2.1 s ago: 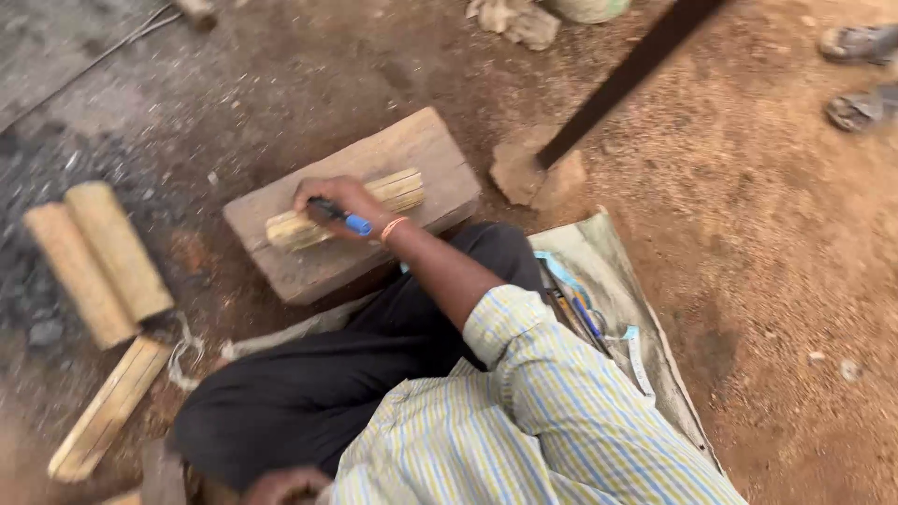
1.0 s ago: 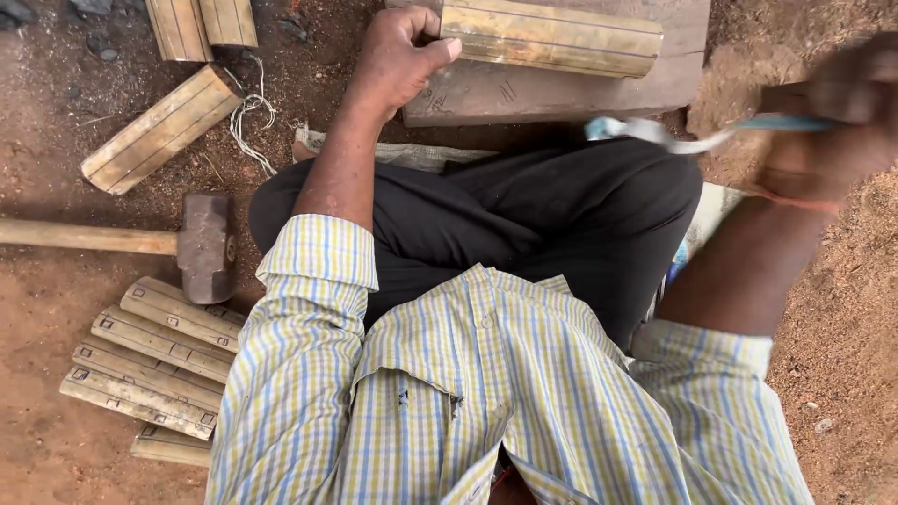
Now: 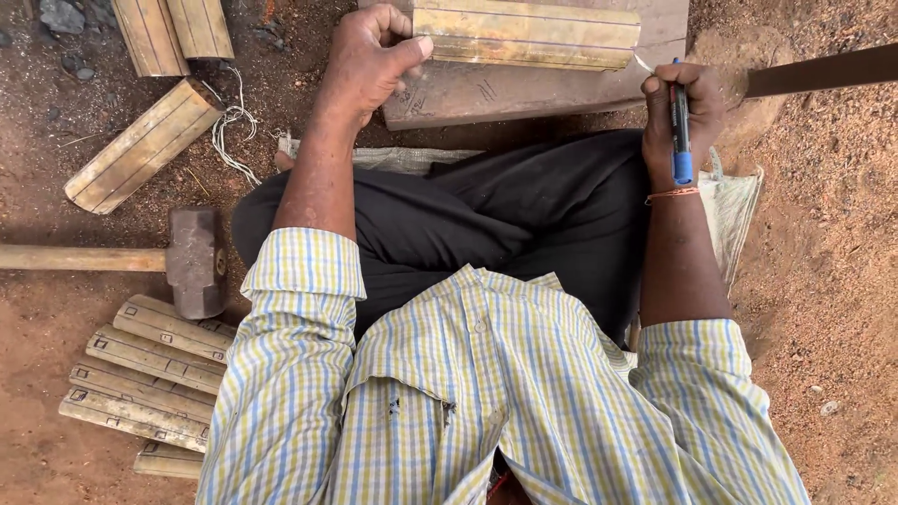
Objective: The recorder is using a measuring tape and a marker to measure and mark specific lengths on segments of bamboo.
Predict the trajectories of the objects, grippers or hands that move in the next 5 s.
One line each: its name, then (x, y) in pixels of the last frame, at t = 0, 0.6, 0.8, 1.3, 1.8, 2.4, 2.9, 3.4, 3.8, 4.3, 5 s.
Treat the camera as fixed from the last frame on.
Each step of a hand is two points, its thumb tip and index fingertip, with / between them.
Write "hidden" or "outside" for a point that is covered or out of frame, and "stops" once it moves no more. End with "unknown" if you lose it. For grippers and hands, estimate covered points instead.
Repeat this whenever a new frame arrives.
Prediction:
black marker with blue cap: (681, 123) (702, 133) (694, 138) (487, 92) (477, 89) (584, 122) (659, 106) (662, 103) (664, 103) (659, 96) outside
white and blue measuring tape: (645, 65) (684, 67) (670, 76) (461, 58) (460, 54) (494, 68) (514, 54) (514, 55) (513, 55) (511, 51) (541, 54)
left hand: (427, 43)/(417, 41) (424, 37)/(421, 40) (416, 34)/(416, 37) (416, 50)/(415, 36) (430, 59)/(416, 41) (428, 49)/(422, 53) (420, 39)/(410, 33) (418, 39)/(409, 39) (415, 38)/(408, 38) (415, 35)/(408, 36) (417, 25)/(407, 20)
right hand: (647, 76)/(663, 79) (680, 79)/(693, 80) (661, 89)/(674, 88) (442, 58)/(448, 51) (441, 51)/(438, 47) (572, 78)/(563, 74) (640, 66)/(652, 53) (638, 63)/(653, 53) (638, 64)/(652, 50) (632, 61)/(646, 47) outside

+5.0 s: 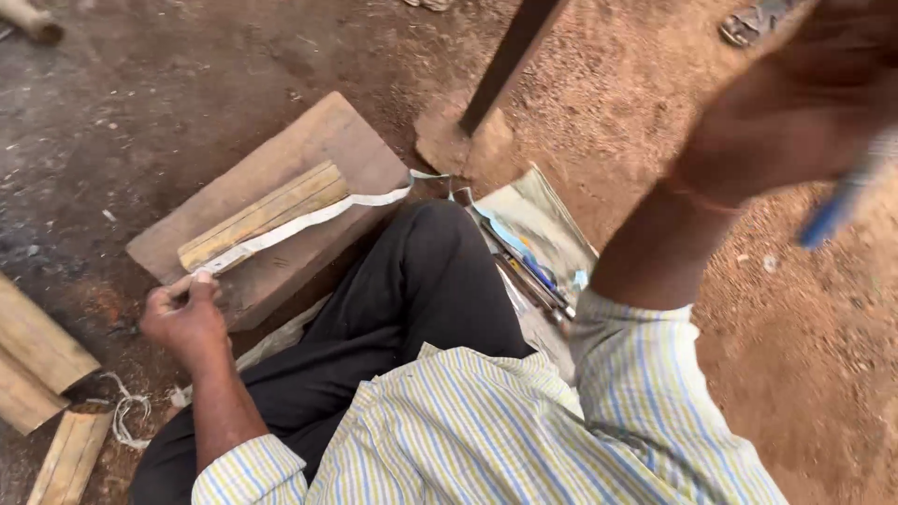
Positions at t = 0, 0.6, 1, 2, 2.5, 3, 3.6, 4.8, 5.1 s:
black marker with blue cap: (849, 189) (610, 147) (441, 205) (283, 242) (310, 212) (294, 220) (286, 225) (376, 178) (379, 176)
white and blue measuring tape: (309, 220) (292, 218) (291, 215) (248, 240) (256, 233) (254, 231) (254, 230) (296, 212) (298, 211)
left hand: (204, 275)/(194, 278) (199, 269)/(190, 269) (202, 261)/(194, 263) (215, 261)/(210, 269) (217, 262)/(214, 270) (216, 264)/(213, 272) (234, 255)/(220, 250) (274, 254)/(271, 235) (276, 252)/(272, 234)
right hand: (834, 119)/(879, 40) (605, 115)/(573, 107) (386, 192)/(387, 167) (273, 239)/(244, 227) (285, 214)/(268, 198) (279, 212)/(258, 200) (275, 214)/(250, 204) (353, 175)/(339, 161) (357, 173)/(343, 160)

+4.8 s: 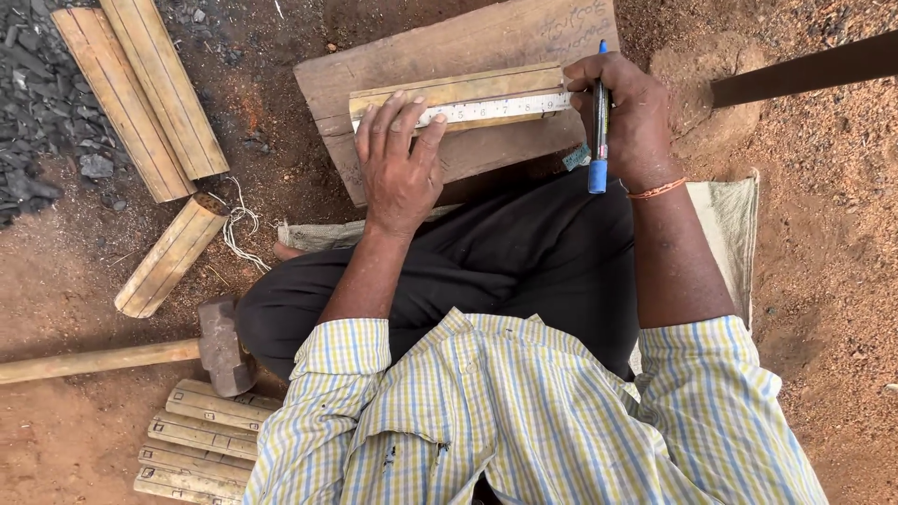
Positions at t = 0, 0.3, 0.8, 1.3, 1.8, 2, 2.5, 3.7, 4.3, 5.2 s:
black marker with blue cap: (600, 119) (604, 118) (598, 116) (604, 109) (604, 100) (602, 98) (597, 96) (504, 55) (495, 60) (474, 135)
white and blue measuring tape: (484, 109) (487, 109) (480, 111) (475, 110) (483, 102) (484, 103) (476, 103) (449, 108) (445, 107) (517, 83)
bamboo segment with drawn lines: (460, 100) (462, 97) (455, 103) (432, 117) (444, 109) (445, 110) (440, 110) (414, 117) (406, 119) (446, 127)
left hand: (432, 140)/(443, 121) (436, 139)/(446, 122) (433, 137)/(441, 119) (429, 144)/(426, 120) (437, 132)/(440, 115) (432, 134)/(440, 117) (433, 136)/(437, 117) (430, 135)/(436, 117) (430, 133)/(435, 117) (460, 204)/(457, 167)
right hand: (574, 99)/(573, 76) (578, 98)/(577, 75) (568, 93)/(566, 76) (575, 92)/(576, 82) (580, 85)/(574, 68) (573, 81)/(570, 60) (568, 82)/(564, 60) (465, 86)/(454, 73) (455, 92)/(451, 79) (473, 118)/(450, 101)

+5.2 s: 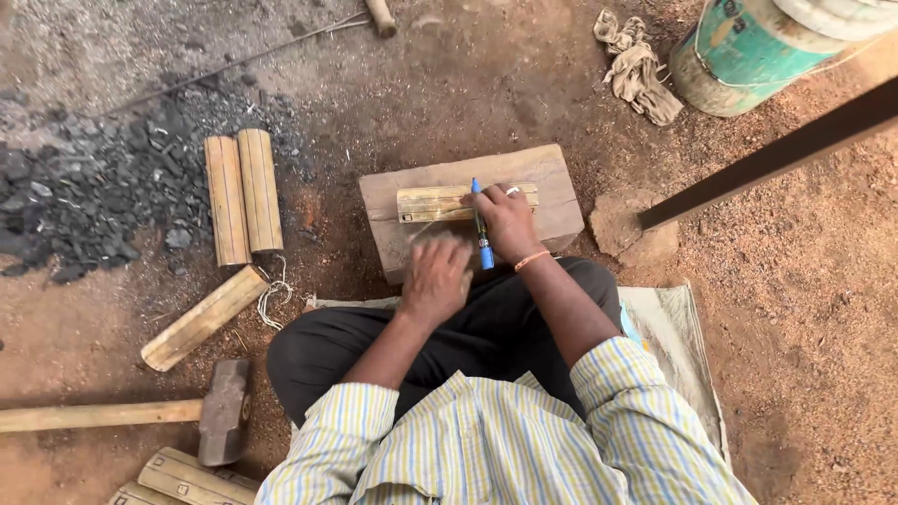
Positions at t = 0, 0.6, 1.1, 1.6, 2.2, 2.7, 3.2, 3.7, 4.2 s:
black marker with blue cap: (481, 224) (498, 224) (497, 225) (505, 241) (517, 241) (570, 238) (588, 246) (592, 238) (584, 244)
white and blue measuring tape: (511, 192) (449, 217) (453, 223) (459, 238) (471, 233) (510, 211) (518, 229) (544, 236) (532, 247)
bamboo segment with drawn lines: (464, 202) (488, 233) (490, 234) (494, 247) (461, 245) (466, 243) (466, 243) (472, 228) (466, 226)
left hand: (470, 275)/(469, 246) (513, 442)/(509, 436) (506, 442)/(505, 443) (535, 434)/(528, 418) (489, 226)/(483, 204) (484, 232)/(479, 213) (485, 235)/(486, 224) (513, 257)/(494, 222) (531, 280)/(504, 225)
right hand: (482, 213)/(466, 201) (498, 208)/(486, 197) (495, 215)/(486, 198) (499, 214)/(485, 221) (505, 238)/(493, 221) (558, 230)/(545, 223) (565, 233)/(555, 231) (579, 234)/(563, 226) (557, 240)/(556, 230)

